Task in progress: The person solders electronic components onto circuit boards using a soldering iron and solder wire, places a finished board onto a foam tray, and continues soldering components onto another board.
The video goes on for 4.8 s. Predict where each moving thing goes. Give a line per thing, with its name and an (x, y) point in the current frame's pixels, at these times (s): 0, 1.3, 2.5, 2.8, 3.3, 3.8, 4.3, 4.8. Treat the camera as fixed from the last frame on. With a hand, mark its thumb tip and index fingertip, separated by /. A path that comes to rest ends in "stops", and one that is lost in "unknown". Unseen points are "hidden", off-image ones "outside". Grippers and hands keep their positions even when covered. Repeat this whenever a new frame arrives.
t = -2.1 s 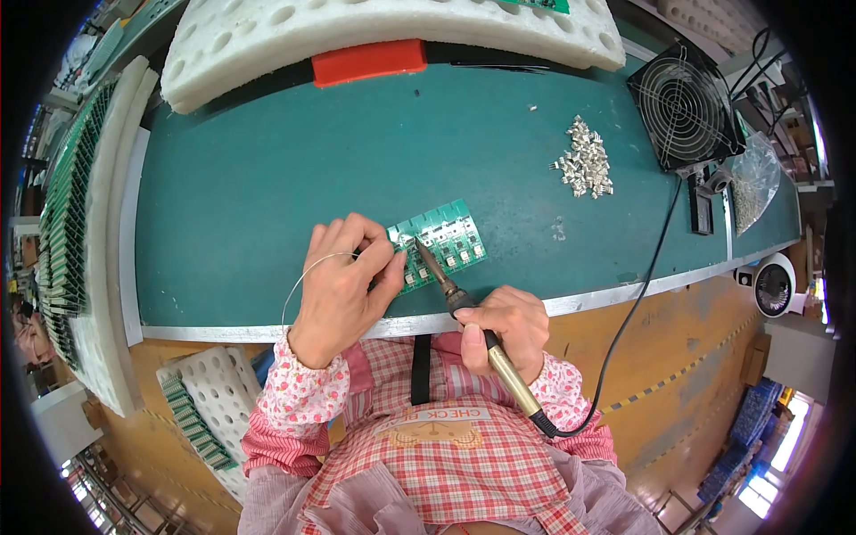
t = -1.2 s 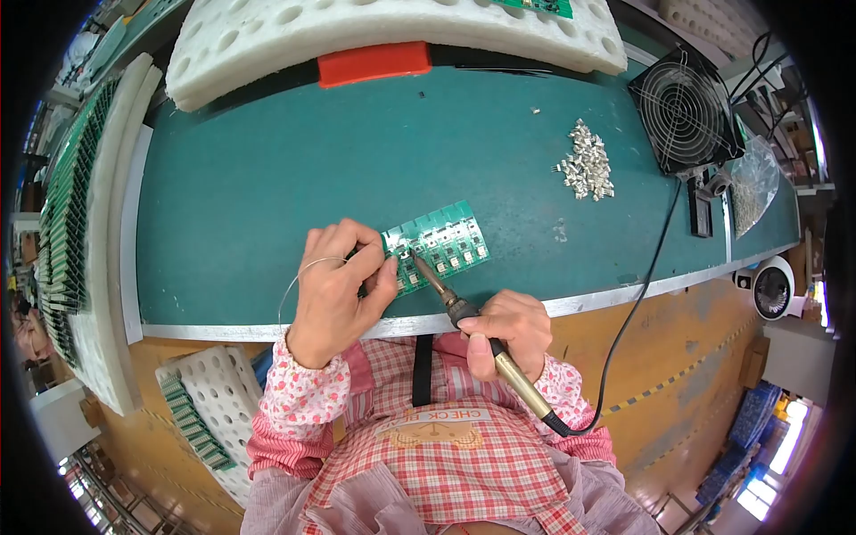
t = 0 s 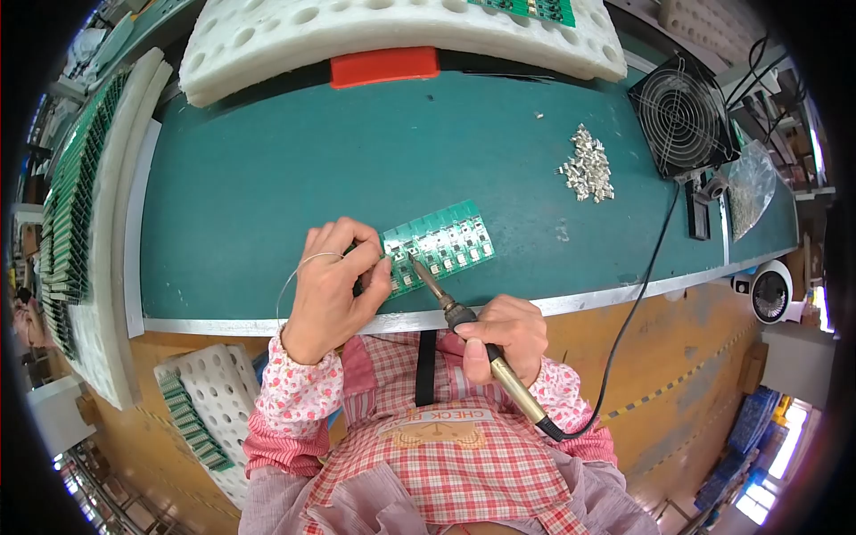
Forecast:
soldering iron: (480, 344) (475, 336) (493, 339) (483, 331) (470, 328) (475, 328) (489, 332) (467, 337)
solder wire: (314, 255) (307, 265) (287, 288) (296, 280) (302, 278) (300, 278) (296, 279) (285, 270)
left hand: (378, 264)/(371, 268) (364, 269)/(356, 274) (357, 290)/(335, 306) (358, 282)/(339, 300) (366, 282)/(345, 300) (366, 281)/(347, 299) (363, 282)/(344, 300) (352, 279)/(330, 298)
right hand: (462, 332)/(466, 328) (455, 324)/(459, 318) (468, 327)/(476, 323) (461, 320)/(470, 312) (449, 318)/(458, 311) (453, 318)/(459, 310) (467, 324)/(474, 315) (447, 328)/(455, 319)

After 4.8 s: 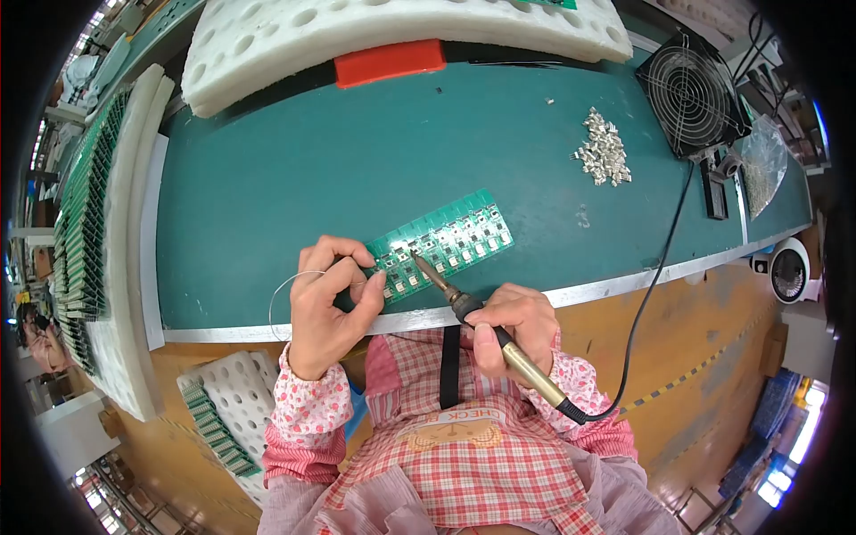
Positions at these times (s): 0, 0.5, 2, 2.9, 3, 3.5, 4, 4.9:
soldering iron: (492, 330) (477, 326) (460, 333) (472, 344) (466, 346) (443, 339) stops
solder wire: (304, 273) (306, 272) (297, 278) (282, 272) (285, 274) (293, 273) (282, 273) (298, 280)
left hand: (372, 278)/(351, 298) (376, 274)/(356, 292) (365, 278)/(346, 295) (344, 276)/(331, 293) (347, 278)/(331, 293) (357, 277)/(339, 290) (346, 273)/(333, 287) (350, 279)/(343, 287)
right hand: (472, 322)/(480, 312) (454, 318)/(462, 311) (438, 325)/(443, 317) (453, 336)/(458, 332) (444, 337)/(449, 333) (423, 329)/(428, 325) (427, 329)/(430, 323) (421, 330)/(421, 325)

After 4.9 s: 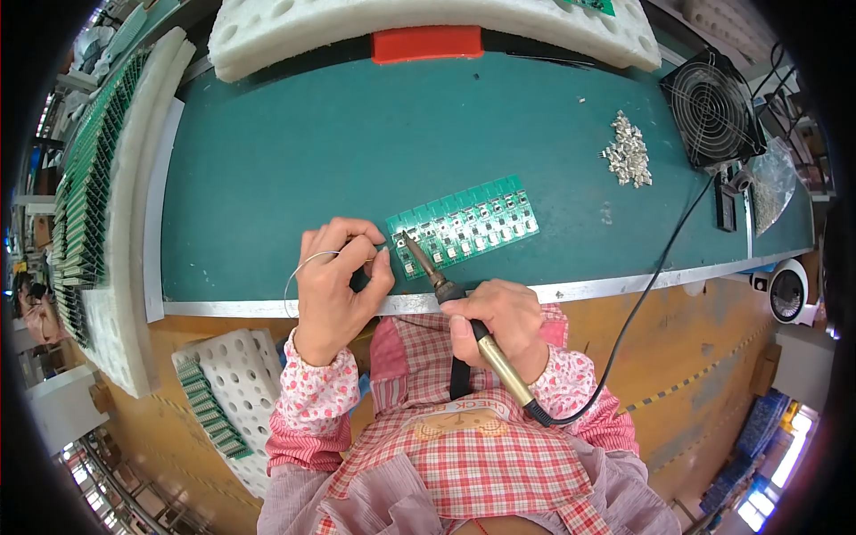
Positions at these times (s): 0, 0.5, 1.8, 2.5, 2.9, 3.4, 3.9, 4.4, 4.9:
soldering iron: (472, 322) (475, 332) (569, 210) (664, 194) (647, 197) (591, 171) (592, 191) (582, 185) (609, 173)
green circuit board: (461, 226) (461, 226) (468, 226) (498, 213) (481, 179) (465, 183) (460, 185) (469, 177) (477, 182)
solder wire: (321, 253) (316, 257) (381, 206) (455, 160) (492, 76) (490, 90) (488, 92) (482, 79) (495, 82)
left hand: (376, 255)/(369, 263) (373, 257)/(365, 267) (390, 264)/(386, 288) (520, 245)/(501, 188) (518, 131)/(494, 120) (482, 139)/(481, 130) (485, 135)/(489, 131) (487, 132)/(487, 121) (503, 139)/(498, 128)
right hand: (451, 311)/(452, 306) (453, 322)/(456, 320) (527, 250)/(548, 190) (646, 205)/(658, 185) (623, 204)/(635, 187) (571, 178)/(576, 168) (569, 193)/(577, 186) (563, 196)/(568, 182) (556, 183)/(581, 166)

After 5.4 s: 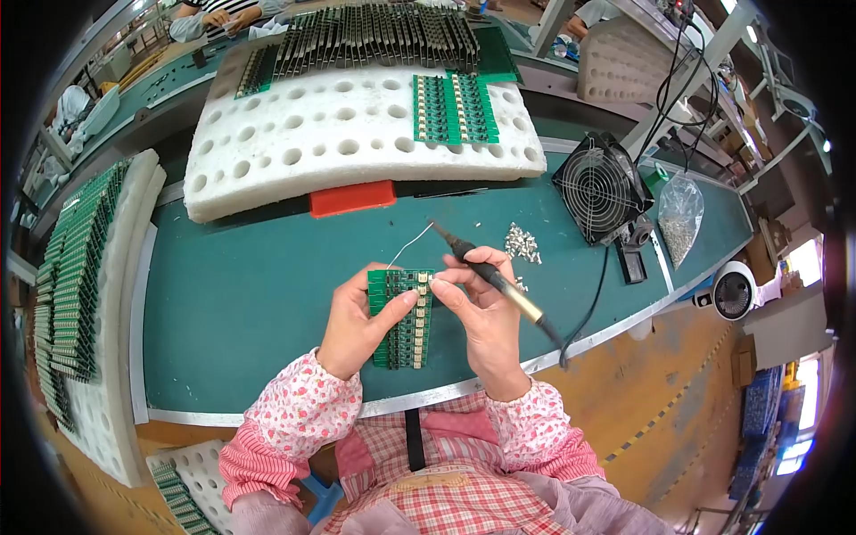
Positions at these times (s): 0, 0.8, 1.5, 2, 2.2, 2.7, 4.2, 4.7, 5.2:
soldering iron: (487, 272) (504, 291) (526, 295) (486, 291) (504, 296) (504, 295) (503, 298) (498, 312) (522, 297)
green circuit board: (400, 318) (410, 327) (408, 321) (406, 321) (407, 322) (408, 324) (414, 327) (408, 336) (405, 331)
solder wire: (407, 245) (419, 247) (417, 242) (415, 251) (419, 253) (421, 254) (430, 260) (434, 272) (422, 258)
small metal connector: (431, 278) (449, 292) (445, 281) (435, 272) (438, 274) (442, 278) (454, 292) (447, 288) (440, 283)
small metal connector: hidden hidden hidden hidden hidden (456, 299) (448, 306) (445, 318) (439, 296)
left hand: (412, 296)/(408, 281) (439, 306)/(418, 296) (438, 297)/(422, 288) (424, 304)/(415, 285) (426, 304)/(419, 286) (429, 309)/(422, 288) (437, 321)/(430, 299) (434, 326)/(424, 322) (429, 326)/(421, 295)
right hand: (436, 286)/(464, 260) (454, 300)/(486, 277) (495, 289)/(505, 276) (485, 302)/(478, 289) (486, 304)/(488, 291) (460, 303)/(482, 286) (456, 309)/(483, 284) (449, 321)/(476, 304) (508, 301)/(511, 291)

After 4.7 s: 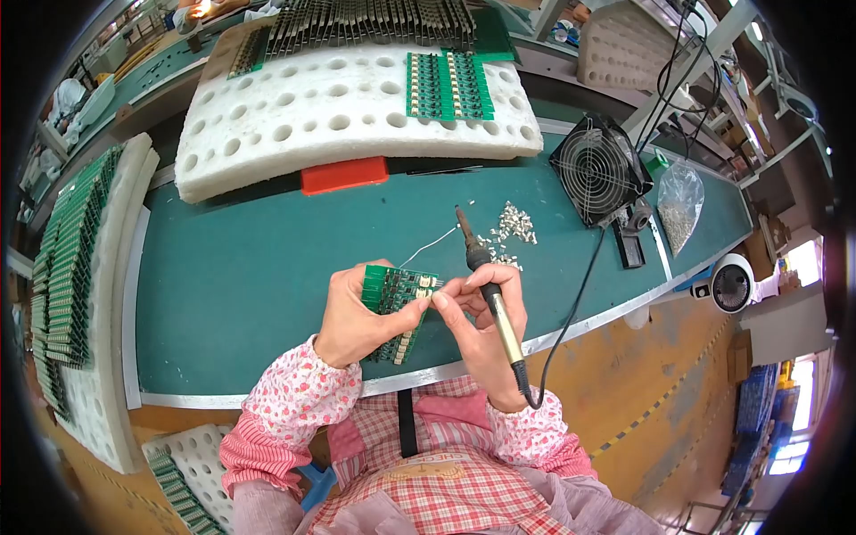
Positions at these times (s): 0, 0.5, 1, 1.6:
soldering iron: (490, 289) (516, 276) (492, 280) (491, 282)
solder wire: (424, 247) (412, 233) (425, 236) (418, 228)
small metal connector: (437, 264) (430, 260) (433, 252) (425, 242)
small metal connector: (435, 294) (430, 273) (431, 266) (424, 256)
left hand: (423, 303)/(413, 299) (419, 304)/(411, 272) (421, 295)/(415, 272) (415, 285)/(409, 269)
right hand: (438, 298)/(467, 280) (502, 281)/(504, 270) (478, 287)/(479, 278) (472, 284)/(478, 269)

